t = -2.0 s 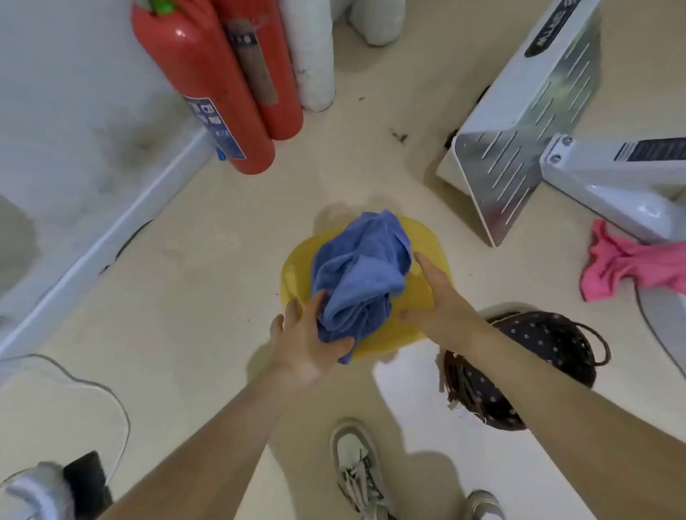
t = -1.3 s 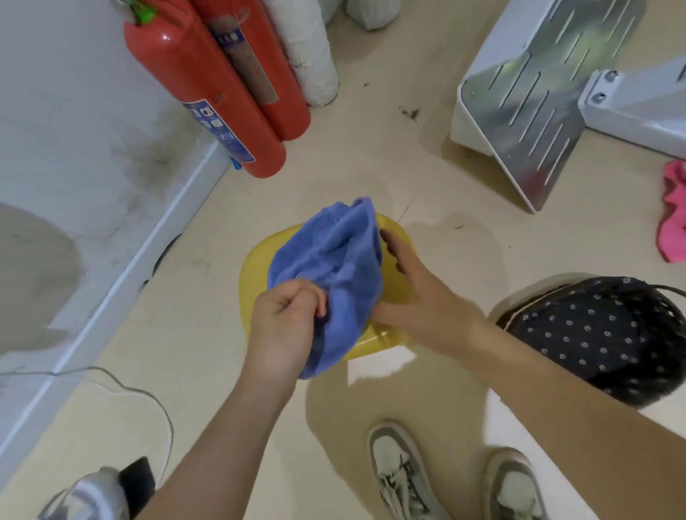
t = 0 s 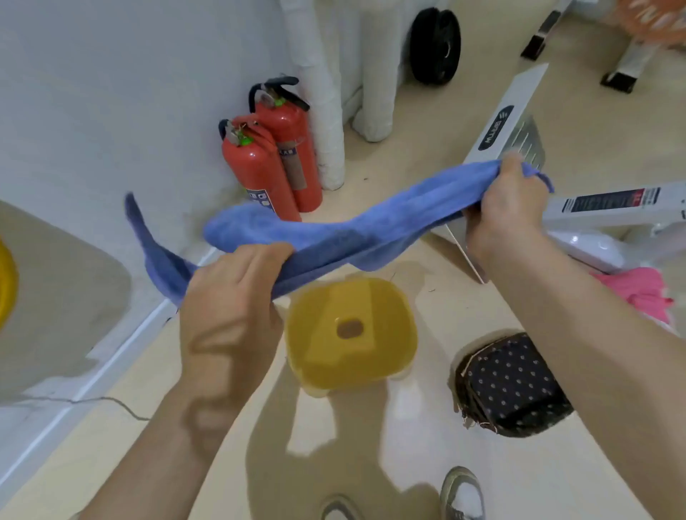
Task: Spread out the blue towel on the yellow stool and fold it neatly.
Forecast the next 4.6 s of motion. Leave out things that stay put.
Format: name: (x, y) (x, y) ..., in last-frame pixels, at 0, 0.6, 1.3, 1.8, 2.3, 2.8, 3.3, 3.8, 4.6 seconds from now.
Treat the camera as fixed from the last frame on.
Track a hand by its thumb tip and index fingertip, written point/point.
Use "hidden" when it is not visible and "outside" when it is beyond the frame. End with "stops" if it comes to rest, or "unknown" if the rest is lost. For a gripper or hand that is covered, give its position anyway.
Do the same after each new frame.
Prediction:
blue towel: (343, 238) (370, 337) (357, 338) (353, 338) (352, 331) (352, 347) (358, 358) (352, 343) (350, 357)
left hand: (257, 296)/(282, 266) (347, 374)/(337, 373) (256, 370)/(242, 364) (242, 368)/(254, 352) (265, 305)/(273, 301) (321, 425)/(323, 422) (297, 392)/(304, 384) (302, 391)/(299, 384) (350, 355)/(357, 356)
right hand: (506, 160)/(487, 165) (461, 329)/(457, 322) (392, 262)/(388, 257) (324, 387)/(308, 352) (325, 388)/(320, 382) (335, 383)/(334, 380) (319, 429)/(310, 412) (415, 323)/(415, 344) (357, 333)/(345, 312)

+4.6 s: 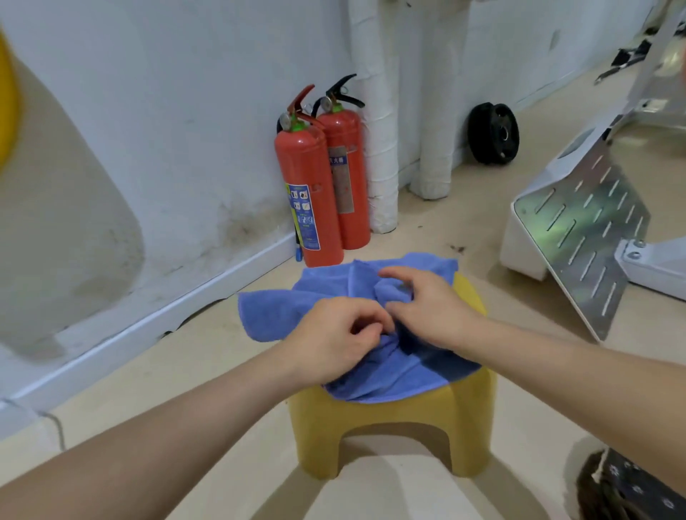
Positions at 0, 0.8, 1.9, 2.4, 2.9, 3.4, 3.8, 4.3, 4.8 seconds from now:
blue towel: (375, 341) (382, 329) (368, 323) (365, 325) (339, 276) (303, 201) (374, 31) (387, 305) (387, 334)
left hand: (375, 326)/(388, 330) (366, 256)/(358, 268) (360, 228)/(362, 218) (359, 222)/(363, 211) (286, 151)/(292, 144) (142, 70)/(149, 72) outside (262, 354)/(262, 355) (263, 402)/(268, 401)
right hand: (391, 303)/(375, 272) (395, 274)/(415, 284) (369, 227)/(351, 248) (364, 231)/(339, 242) (409, 258)/(391, 266) (496, 101)/(462, 108) outside (526, 348)/(517, 338) (530, 402)/(527, 400)

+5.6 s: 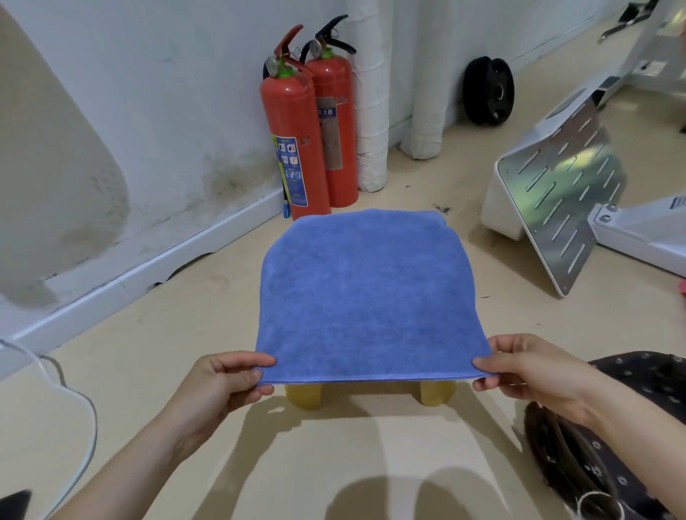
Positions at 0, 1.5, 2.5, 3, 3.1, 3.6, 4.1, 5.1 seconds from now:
blue towel: (370, 298) (347, 287) (365, 272) (369, 274) (371, 276) (361, 272) (363, 270) (357, 269)
left hand: (260, 378)/(273, 363) (228, 287)/(231, 296) (408, 225)/(409, 215) (406, 220)/(397, 220) (406, 219)/(397, 218) (348, 234)/(341, 232) (350, 223)/(343, 227) (295, 256)/(273, 257)
right hand: (472, 365)/(471, 363) (447, 279)/(436, 280) (412, 215)/(414, 217) (420, 215)/(425, 212) (423, 217)/(430, 212) (418, 219)/(422, 198) (420, 211)/(419, 213) (428, 202)/(424, 202)

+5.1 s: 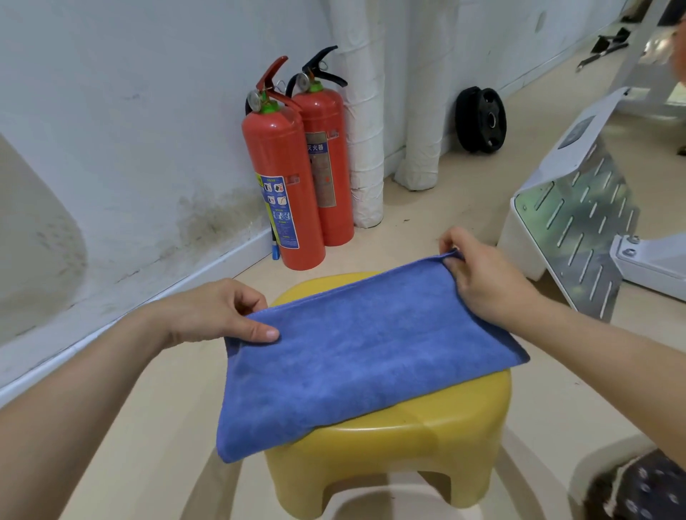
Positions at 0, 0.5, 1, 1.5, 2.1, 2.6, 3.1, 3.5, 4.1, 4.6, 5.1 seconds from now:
blue towel: (364, 348) (381, 343) (390, 344) (385, 344) (383, 370) (385, 382) (377, 376) (359, 383) (366, 371) (363, 363) (351, 342)
left hand: (283, 340)/(255, 337) (278, 290)/(262, 311) (284, 347)/(291, 341) (283, 357)/(286, 330) (356, 318)/(362, 296) (383, 324)/(335, 330) (372, 304)/(295, 322) (366, 276)/(314, 248) (318, 317)/(316, 305) (358, 286)/(364, 288) (373, 425)/(350, 356)
right hand: (448, 256)/(443, 256) (467, 253)/(481, 275) (479, 277)/(489, 293) (463, 304)/(480, 320) (351, 300)/(353, 263) (373, 318)/(356, 263) (376, 300)/(353, 264) (355, 291)/(332, 229) (402, 327)/(406, 306) (385, 312)/(388, 287) (383, 351)/(364, 299)

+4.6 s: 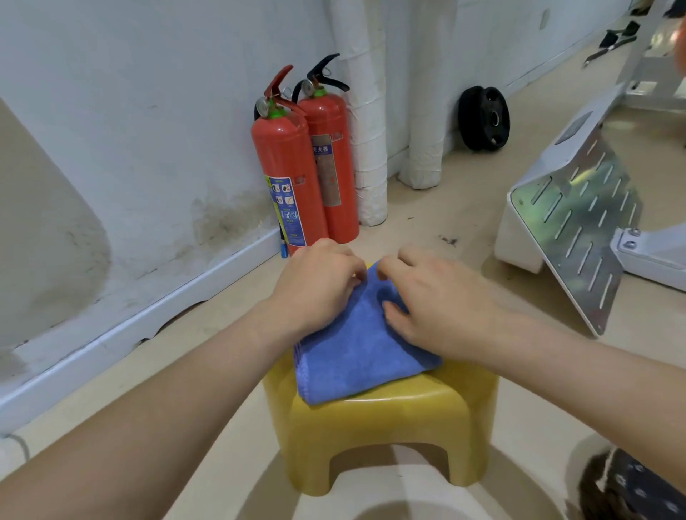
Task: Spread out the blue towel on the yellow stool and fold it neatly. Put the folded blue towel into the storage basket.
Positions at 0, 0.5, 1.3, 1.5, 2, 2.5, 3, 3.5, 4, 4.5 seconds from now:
blue towel: (362, 343) (351, 324) (349, 313) (350, 307) (344, 319) (426, 351) outside outside (633, 502) (654, 486)
left hand: (357, 274)/(364, 276) (370, 396)/(352, 338) (323, 290)/(305, 312) (326, 279)/(308, 293) (331, 296)/(306, 302) (415, 274)/(417, 278) outside outside/(658, 497) (616, 474)/(609, 444) (646, 519)/(631, 450)
right hand: (381, 295)/(384, 273) (378, 329)/(363, 287) (378, 295)/(376, 293) (378, 288)/(384, 288) (374, 302)/(343, 282) (385, 309)/(404, 335) outside outside (630, 486)/(631, 486) outside/(627, 462)

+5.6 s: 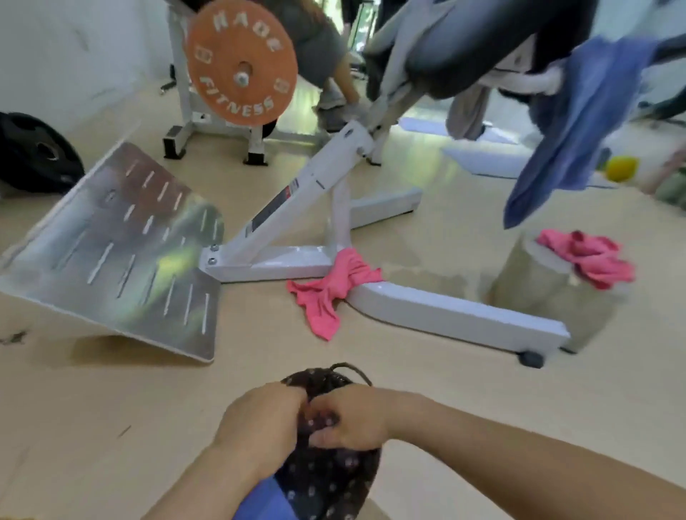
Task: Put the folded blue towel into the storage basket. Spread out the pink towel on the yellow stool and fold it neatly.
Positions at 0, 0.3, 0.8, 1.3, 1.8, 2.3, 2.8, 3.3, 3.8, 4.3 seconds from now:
pink towel: (587, 255) (587, 255) (587, 255) (597, 254) (556, 329) (319, 234) hidden hidden outside outside
left hand: (296, 411)/(304, 410) (397, 371)/(425, 354) (574, 272)/(580, 268) (597, 275)/(608, 276) (587, 262)/(565, 253) (261, 123)/(289, 137) unknown
right hand: (314, 431)/(309, 414) (475, 333)/(460, 318) (611, 282)/(618, 261) (605, 275)/(595, 281) (570, 243)/(565, 261) (419, 213)/(410, 220) outside unknown

